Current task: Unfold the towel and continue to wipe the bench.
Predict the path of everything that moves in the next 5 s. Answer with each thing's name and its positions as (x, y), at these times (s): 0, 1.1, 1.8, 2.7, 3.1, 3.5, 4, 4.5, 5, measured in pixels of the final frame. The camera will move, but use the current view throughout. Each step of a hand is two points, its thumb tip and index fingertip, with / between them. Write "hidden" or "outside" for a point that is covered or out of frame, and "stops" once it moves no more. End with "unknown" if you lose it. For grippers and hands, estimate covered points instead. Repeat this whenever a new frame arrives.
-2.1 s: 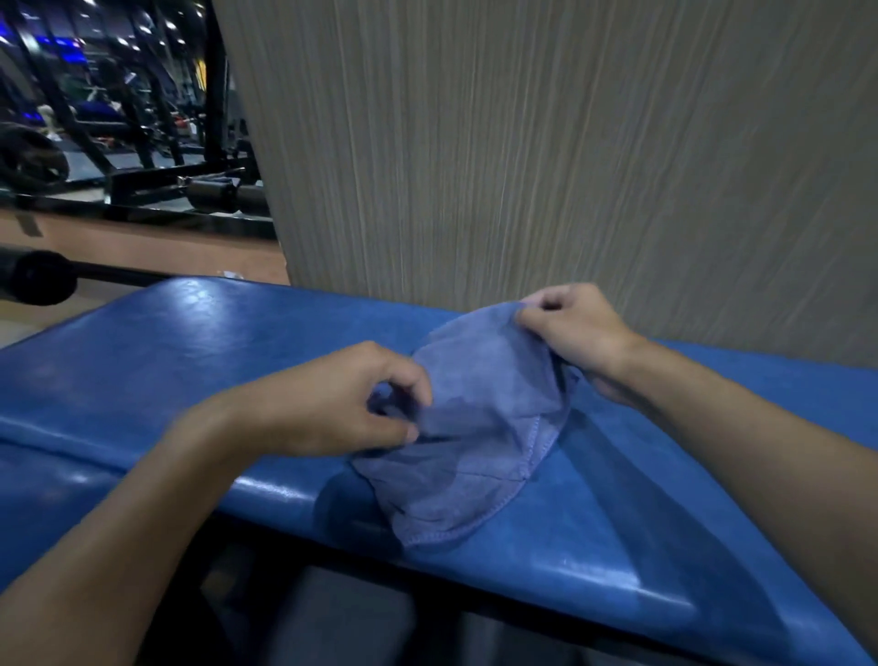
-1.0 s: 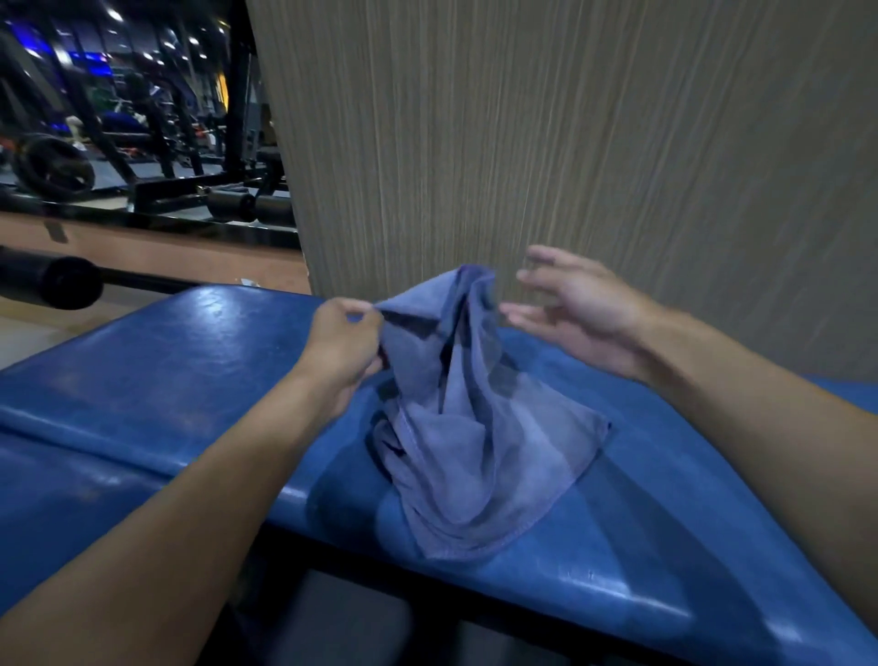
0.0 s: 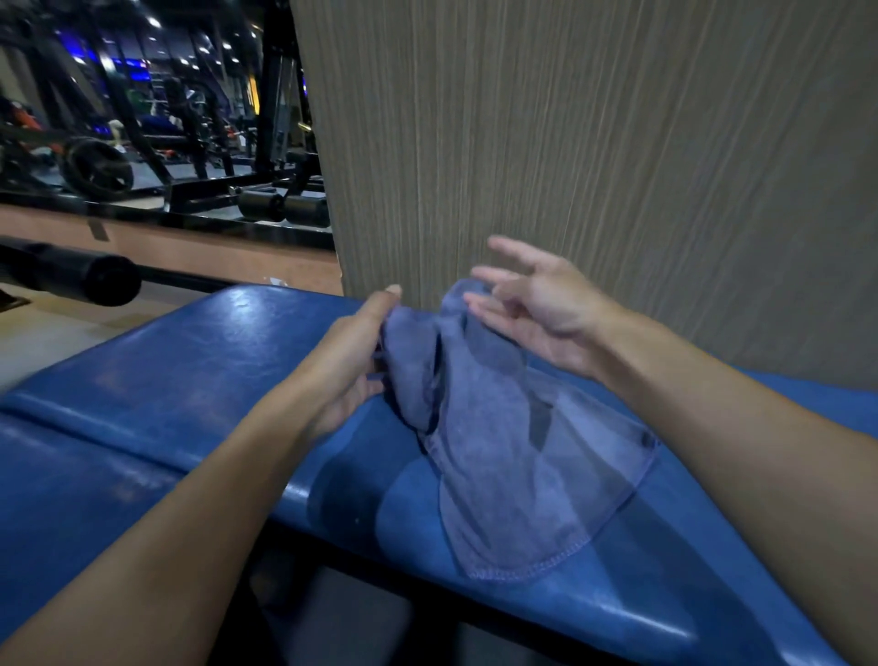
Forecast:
purple towel: (505, 437) (500, 451) (522, 382) (502, 478) (504, 366) (495, 393) (482, 417) (488, 374) (451, 436)
left hand: (410, 302)/(426, 328) (469, 449)/(435, 406) (441, 285)/(438, 282) (554, 517)/(555, 424) (550, 380)/(538, 335) (552, 408)/(529, 361) (543, 433)/(531, 371) (544, 388)/(533, 348) (522, 450)/(506, 378)
right hand: (488, 299)/(481, 244) (521, 417)/(513, 390) (570, 233)/(576, 258) (613, 415)/(603, 386) (614, 421)/(603, 383) (616, 419)/(605, 383) (613, 415)/(599, 386) (608, 419)/(600, 383) (575, 405)/(571, 372)

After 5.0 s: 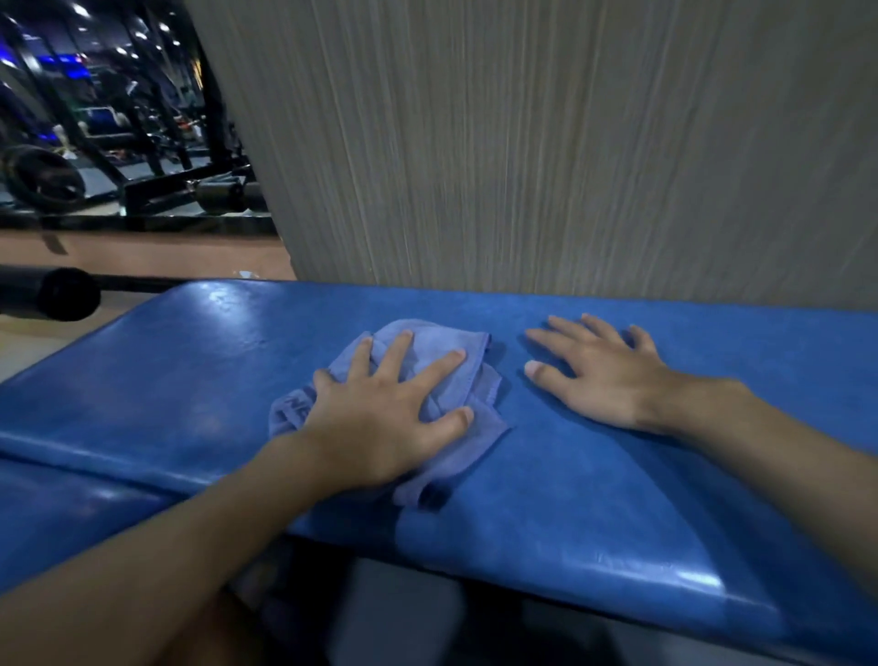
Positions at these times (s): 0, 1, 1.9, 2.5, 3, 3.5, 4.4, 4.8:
purple towel: (401, 409) (346, 424) (325, 413) (371, 314) (310, 393) (320, 357) (263, 405) (329, 313)
left hand: (470, 414)/(455, 343) (412, 428)/(409, 351) (384, 420)/(389, 349) (415, 311)/(408, 281) (364, 394)/(365, 337) (365, 350)/(366, 310) (317, 397)/(322, 341) (369, 308)/(365, 280)
right hand: (527, 361)/(525, 329) (488, 341)/(490, 308) (472, 356)/(476, 326) (445, 349)/(451, 321) (443, 351)/(453, 323) (413, 345)/(421, 319) (413, 348)/(423, 322) (386, 342)/(403, 310)

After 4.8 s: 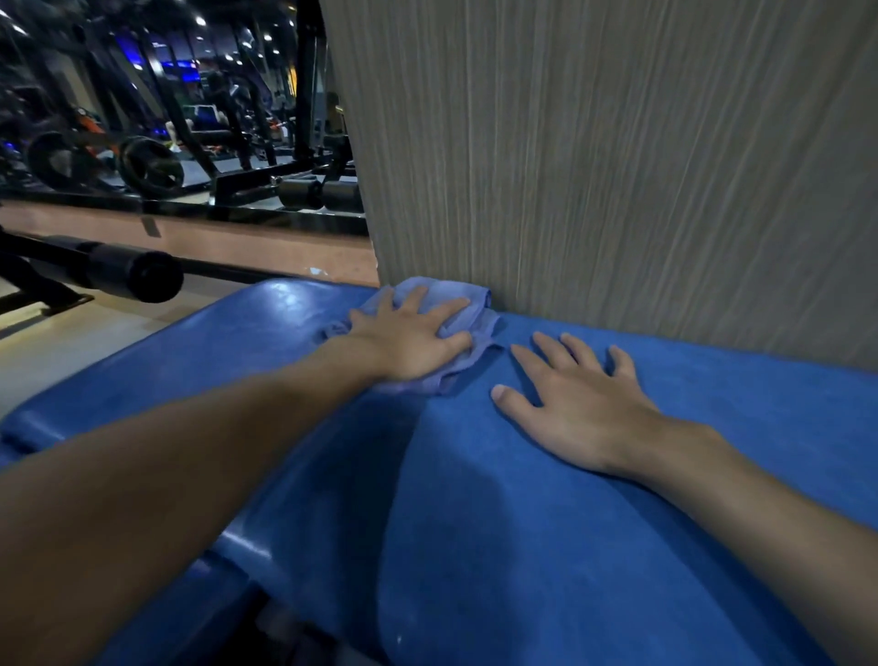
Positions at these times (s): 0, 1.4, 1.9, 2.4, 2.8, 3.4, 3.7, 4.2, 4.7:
purple towel: (418, 334) (364, 359) (300, 408) (358, 325) (223, 442) (343, 314) (286, 371) (278, 355) (280, 336)
left hand: (468, 334)/(463, 299) (409, 359)/(410, 316) (355, 403)/(368, 343) (398, 323)/(403, 293) (273, 442)/(308, 370) (384, 307)/(384, 281) (332, 365)/(340, 322) (316, 351)/(328, 308) (317, 335)/(326, 299)
right hand: (496, 385)/(511, 342) (464, 380)/(478, 346) (436, 362)/(452, 329) (430, 366)/(443, 334) (429, 369)/(446, 338) (402, 356)/(418, 327) (404, 355)/(420, 327) (371, 349)/(389, 322) (373, 348)/(390, 322)

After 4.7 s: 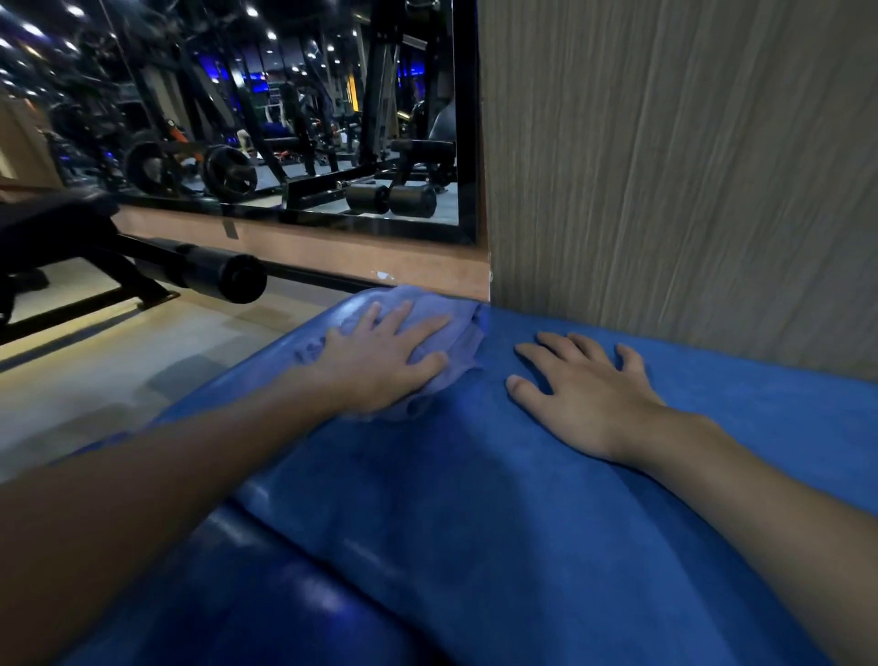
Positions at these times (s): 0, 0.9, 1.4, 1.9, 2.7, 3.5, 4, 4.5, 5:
purple towel: (398, 352) (390, 311) (257, 416) (379, 317) (448, 336) (605, 375) (796, 423) outside outside
left hand: (438, 353)/(442, 314) (422, 307)/(424, 285) (301, 412)/(314, 352) (417, 313)/(414, 284) (478, 329)/(478, 303) (653, 373)/(644, 329) outside/(838, 367) (777, 392)/(751, 360) (809, 425)/(782, 382)
right hand: (510, 373)/(515, 343) (474, 366)/(479, 336) (475, 366)/(481, 336) (475, 365)/(479, 337) (653, 396)/(644, 359) (832, 405)/(791, 392) outside outside outside

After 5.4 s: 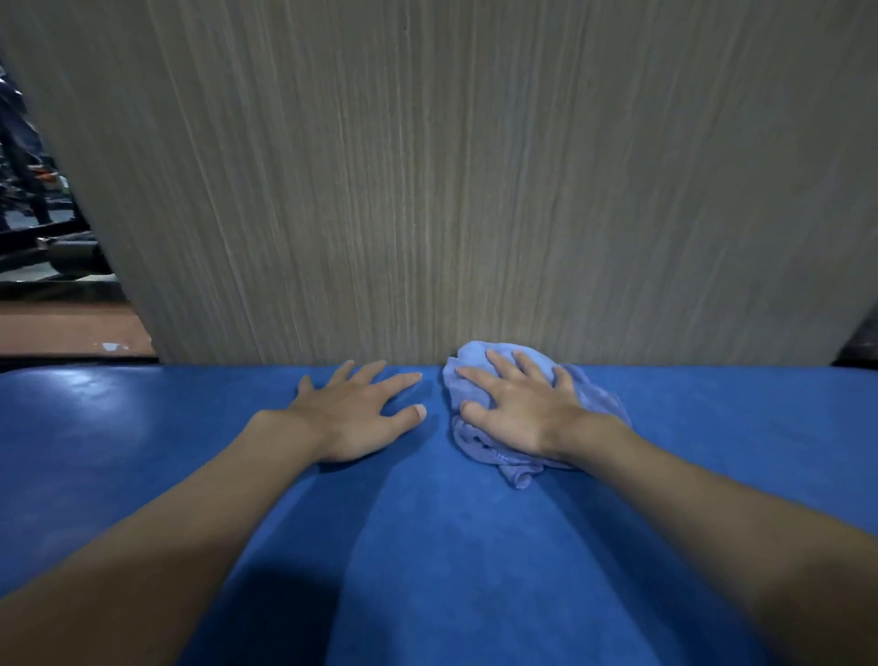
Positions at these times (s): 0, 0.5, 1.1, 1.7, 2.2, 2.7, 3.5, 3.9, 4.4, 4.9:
purple towel: (521, 409) (676, 414) outside outside outside (814, 474) (625, 486) (560, 468) (423, 465) (290, 466)
left hand: (422, 407)/(419, 371) (570, 422)/(558, 385) (783, 436)/(749, 398) (808, 446)/(761, 399) (768, 466)/(728, 415) (662, 473)/(635, 420) (630, 405)/(607, 395) (632, 463)/(607, 413) (481, 458)/(467, 410) (339, 466)/(338, 408)
right hand: (463, 402)/(456, 366) (627, 398)/(604, 364) (818, 395)/(791, 364) outside outside (756, 444)/(750, 405) (688, 414)/(667, 392) (706, 453)/(681, 434) (592, 471)/(579, 433) (401, 467)/(405, 428)

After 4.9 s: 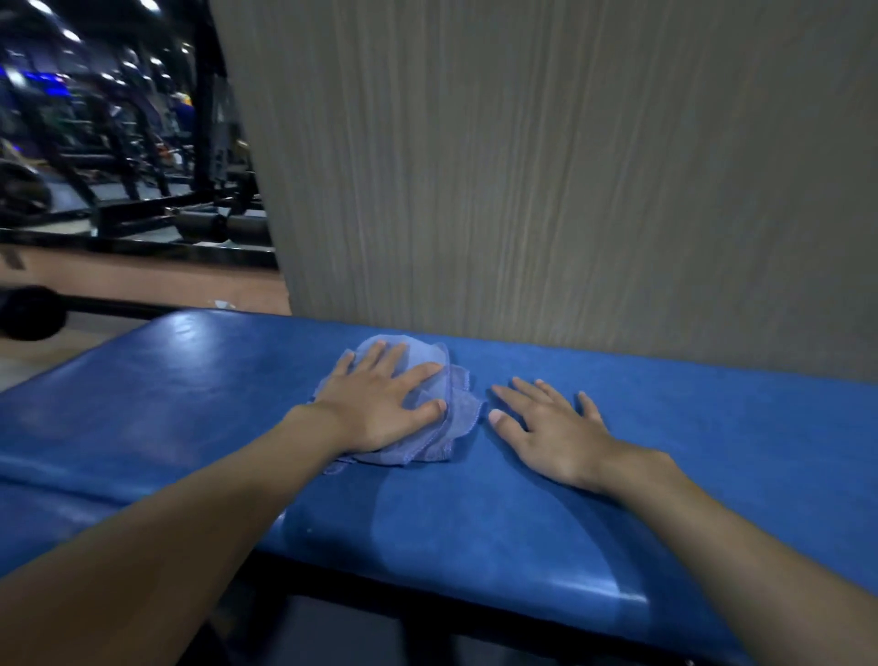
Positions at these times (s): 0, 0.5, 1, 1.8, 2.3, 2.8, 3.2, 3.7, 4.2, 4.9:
purple towel: (401, 401) (283, 383) (132, 373) (150, 428) (259, 454) (437, 482) (420, 502) (551, 520) (856, 587) outside
left hand: (441, 404)/(437, 363) (315, 382)/(324, 344) (171, 369)/(168, 339) (200, 411)/(200, 375) (307, 439)/(310, 394) (500, 480)/(483, 425) (319, 444)/(325, 427) (394, 475)/(396, 422) (656, 504)/(643, 443) outside
right hand: (492, 411)/(492, 386) (349, 395)/(356, 375) (256, 400)/(269, 370) (344, 421)/(344, 391) (424, 455)/(414, 416) (576, 476)/(565, 453) (357, 446)/(376, 434) (478, 499)/(474, 442) (771, 536)/(738, 474) outside

